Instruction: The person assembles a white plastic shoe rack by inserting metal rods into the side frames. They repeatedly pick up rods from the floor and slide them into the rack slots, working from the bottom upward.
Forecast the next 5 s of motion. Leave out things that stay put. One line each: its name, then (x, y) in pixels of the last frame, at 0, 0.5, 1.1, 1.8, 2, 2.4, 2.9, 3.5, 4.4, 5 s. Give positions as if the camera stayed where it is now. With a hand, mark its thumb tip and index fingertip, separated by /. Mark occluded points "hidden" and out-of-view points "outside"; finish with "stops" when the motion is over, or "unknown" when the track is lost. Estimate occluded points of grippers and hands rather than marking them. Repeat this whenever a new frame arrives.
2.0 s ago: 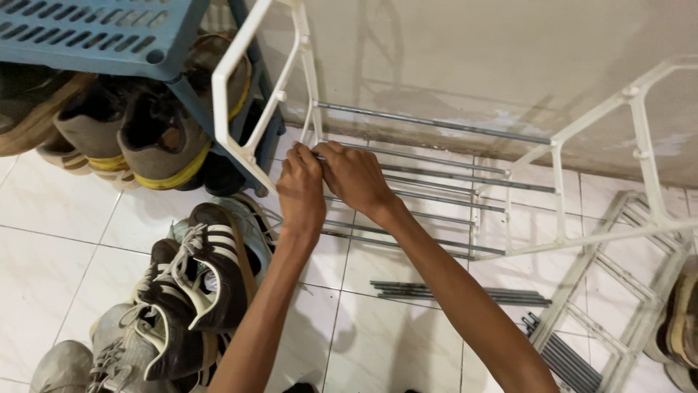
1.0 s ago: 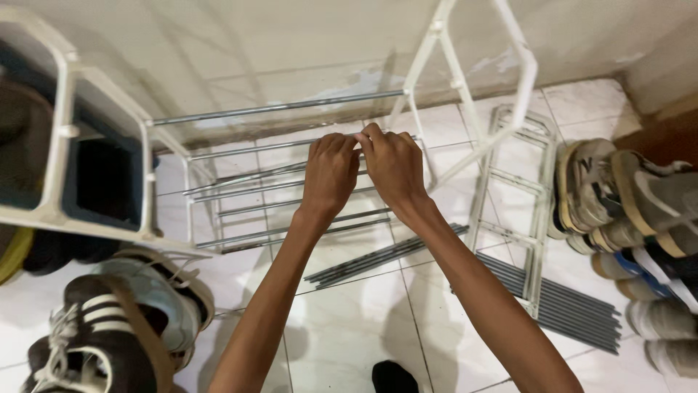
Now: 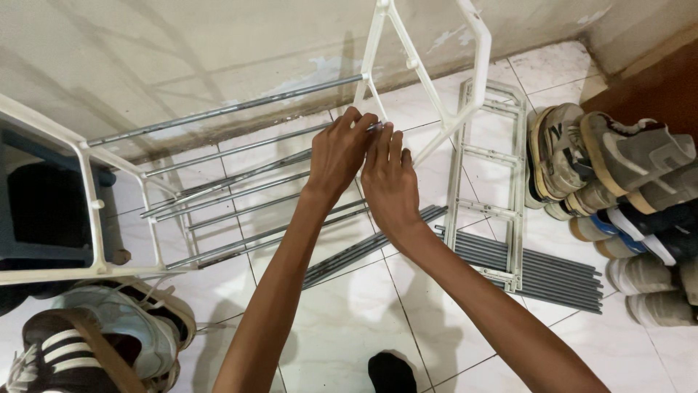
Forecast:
gray metal rod: (265, 168) (252, 175) (265, 174) (258, 174) (263, 175) (274, 173) stops
right hand: (381, 166)/(382, 132) (384, 164)/(385, 134) (377, 166)/(385, 140) (378, 164)/(384, 142) (386, 168)/(388, 147) (384, 166)/(389, 147) (383, 163)/(389, 148) (381, 167)/(389, 163) stops

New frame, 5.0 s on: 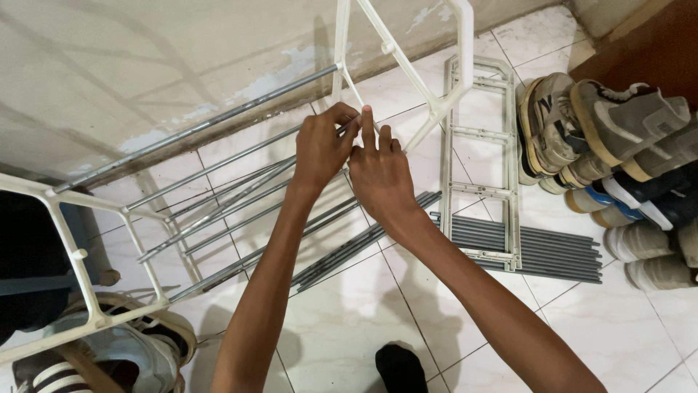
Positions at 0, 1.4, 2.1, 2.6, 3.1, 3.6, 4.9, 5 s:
gray metal rod: (253, 188) (238, 191) (252, 190) (253, 191) (243, 200) (224, 196) (328, 217) (334, 223)
left hand: (359, 118)/(357, 117) (339, 136)/(327, 125) (333, 185)/(322, 177) (339, 206)/(332, 191) (297, 220)/(294, 199) (274, 191)/(271, 186) (335, 218)/(336, 210) (341, 222)/(343, 215)
right hand: (365, 165)/(371, 158) (340, 150)/(349, 108) (386, 182)/(378, 167) (370, 209)/(355, 189) (349, 207)/(341, 204) (322, 186)/(319, 178) (386, 189)/(381, 179) (389, 202)/(378, 188)

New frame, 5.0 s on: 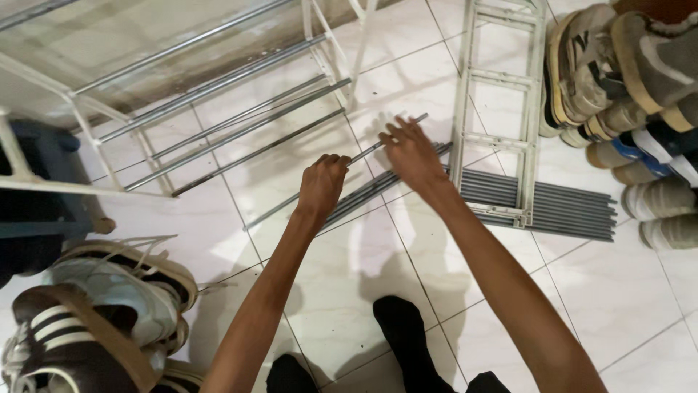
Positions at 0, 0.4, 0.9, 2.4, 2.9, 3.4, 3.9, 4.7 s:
gray metal rod: (337, 171) (357, 180) (362, 179) hidden hidden hidden hidden hidden
left hand: (344, 170)/(346, 163) (365, 179)/(368, 172) (369, 177)/(371, 173) (250, 149)/(247, 151) (126, 193)/(127, 199) (101, 212)/(52, 202) (108, 201)/(87, 189) (110, 197)/(98, 188)
right hand: (396, 150)/(385, 135) (383, 171)/(382, 164) (390, 170)/(385, 157) (288, 148)/(286, 144) (183, 173)/(186, 168) (133, 198)/(119, 186) (132, 192)/(117, 187) (122, 194)/(121, 190)

